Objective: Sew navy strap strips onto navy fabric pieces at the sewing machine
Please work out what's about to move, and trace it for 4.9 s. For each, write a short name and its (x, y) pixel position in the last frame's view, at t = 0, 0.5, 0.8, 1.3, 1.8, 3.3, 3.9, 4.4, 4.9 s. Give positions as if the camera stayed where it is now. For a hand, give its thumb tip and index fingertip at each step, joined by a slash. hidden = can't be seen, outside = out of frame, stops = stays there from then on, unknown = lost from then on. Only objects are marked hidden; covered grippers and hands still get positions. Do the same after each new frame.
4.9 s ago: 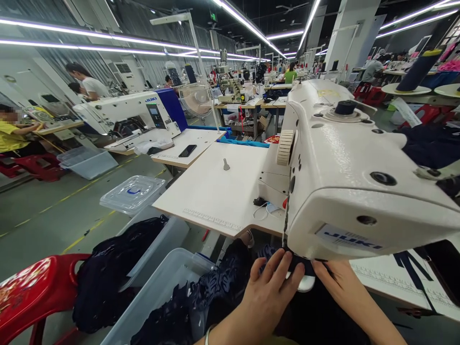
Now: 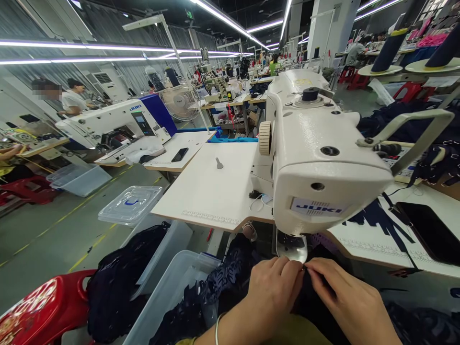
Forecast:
navy lace garment piece: (230, 271) (231, 272) (231, 270) (232, 272) (231, 272) (231, 272) (230, 272) (234, 263) (236, 263)
navy strap with metal slider: hidden hidden (303, 278) (300, 275) (314, 273) (330, 295) (327, 283) (304, 243) (299, 243)
left hand: (301, 271)/(302, 270) (300, 282)/(300, 287) (292, 278)/(293, 274) (306, 283)/(306, 285) (302, 291)/(302, 291) (303, 294)/(304, 285) (314, 296)/(301, 292) (292, 265)/(300, 255) (293, 270)/(302, 257)
right hand: (316, 271)/(308, 265) (316, 282)/(307, 266) (312, 283)/(307, 289) (306, 277)/(298, 276) (303, 273)/(300, 271) (310, 292)/(313, 300) (313, 284)/(313, 289) (299, 245)/(301, 242) (304, 231)/(298, 226)

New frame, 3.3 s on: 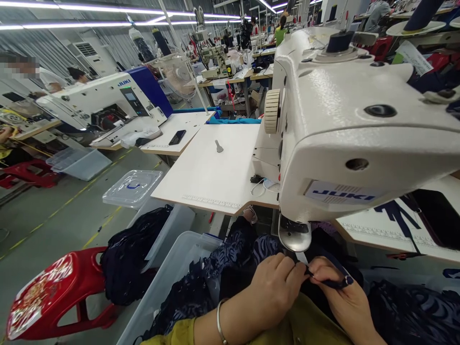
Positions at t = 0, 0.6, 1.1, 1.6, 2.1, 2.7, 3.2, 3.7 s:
navy lace garment piece: (231, 255) (231, 255) (234, 247) (237, 247) (233, 251) stops
navy strap with metal slider: (332, 280) (329, 268) (308, 229) (302, 229) stops
left hand: (305, 277)/(305, 269) (316, 280)/(302, 275) (295, 251)/(303, 241) (295, 255)/(305, 243) (306, 249)/(303, 230) stops
right hand: (311, 275)/(314, 283) (315, 269)/(315, 273) (302, 231)/(304, 228) (308, 217)/(301, 211) (306, 209)/(295, 210) (302, 206)/(297, 214) (300, 204)/(297, 210) (302, 207)/(301, 218)

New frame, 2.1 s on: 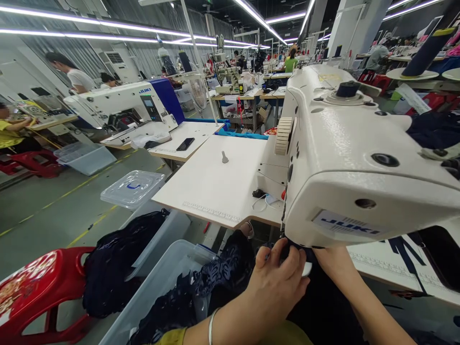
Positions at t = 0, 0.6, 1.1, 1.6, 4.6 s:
navy lace garment piece: (231, 268) (233, 266) (231, 267) (231, 266) (169, 312)
left hand: (307, 275)/(305, 253) (307, 274)/(305, 251) (306, 273)/(302, 252) (307, 275)/(302, 253) (201, 321)/(199, 318)
right hand: (308, 231)/(298, 231) (305, 228)/(300, 235) (303, 226)/(299, 231) (305, 229)/(303, 240) unknown

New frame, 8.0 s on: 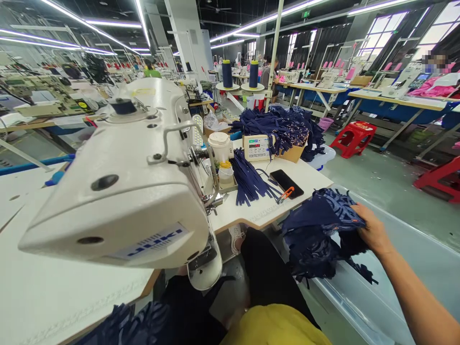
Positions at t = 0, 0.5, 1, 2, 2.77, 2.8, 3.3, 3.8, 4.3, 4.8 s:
bundle of navy lace pieces: (320, 230) (297, 254) (284, 250) stops
navy lace garment piece: hidden hidden (199, 318) (219, 306) (227, 288) (228, 288) (229, 293) stops
right hand: (355, 217)/(345, 210) (265, 275)/(258, 272) (211, 335)/(204, 313) (220, 309)/(229, 317) (223, 247)/(224, 243) (224, 248)/(224, 243) (216, 253)/(219, 258) (218, 250)/(221, 258) (218, 251)/(220, 258) (221, 252)/(219, 250)

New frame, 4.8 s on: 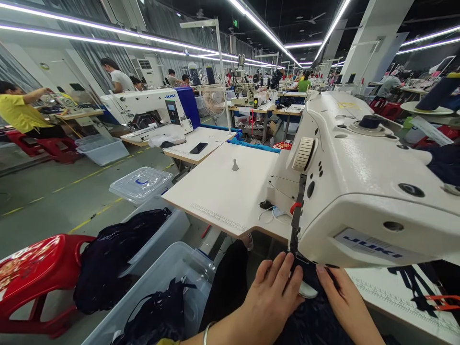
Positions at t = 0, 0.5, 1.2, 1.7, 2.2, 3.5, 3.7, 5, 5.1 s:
navy lace garment piece: (313, 314) (314, 312) (294, 293) (318, 319) (314, 317) (323, 308) (323, 304) (327, 318) (325, 318)
navy strap strip: hidden hidden hidden hidden hidden (382, 248) (378, 248) (323, 272) (322, 273)
left hand: (303, 295)/(301, 270) (304, 294)/(307, 271) (259, 257)/(272, 248) (297, 300)/(311, 282) (293, 291)/(306, 272) (294, 285)/(310, 275) (293, 291)/(302, 289) (308, 298)/(315, 289) (302, 292)/(310, 288)
right hand: (316, 270)/(310, 264) (317, 293)/(311, 289) (311, 272)/(310, 282) (323, 264)/(323, 271) (320, 260)/(316, 259) (384, 249)/(389, 246) (378, 246)/(384, 242) (338, 260)/(331, 270) (332, 260)/(332, 275)

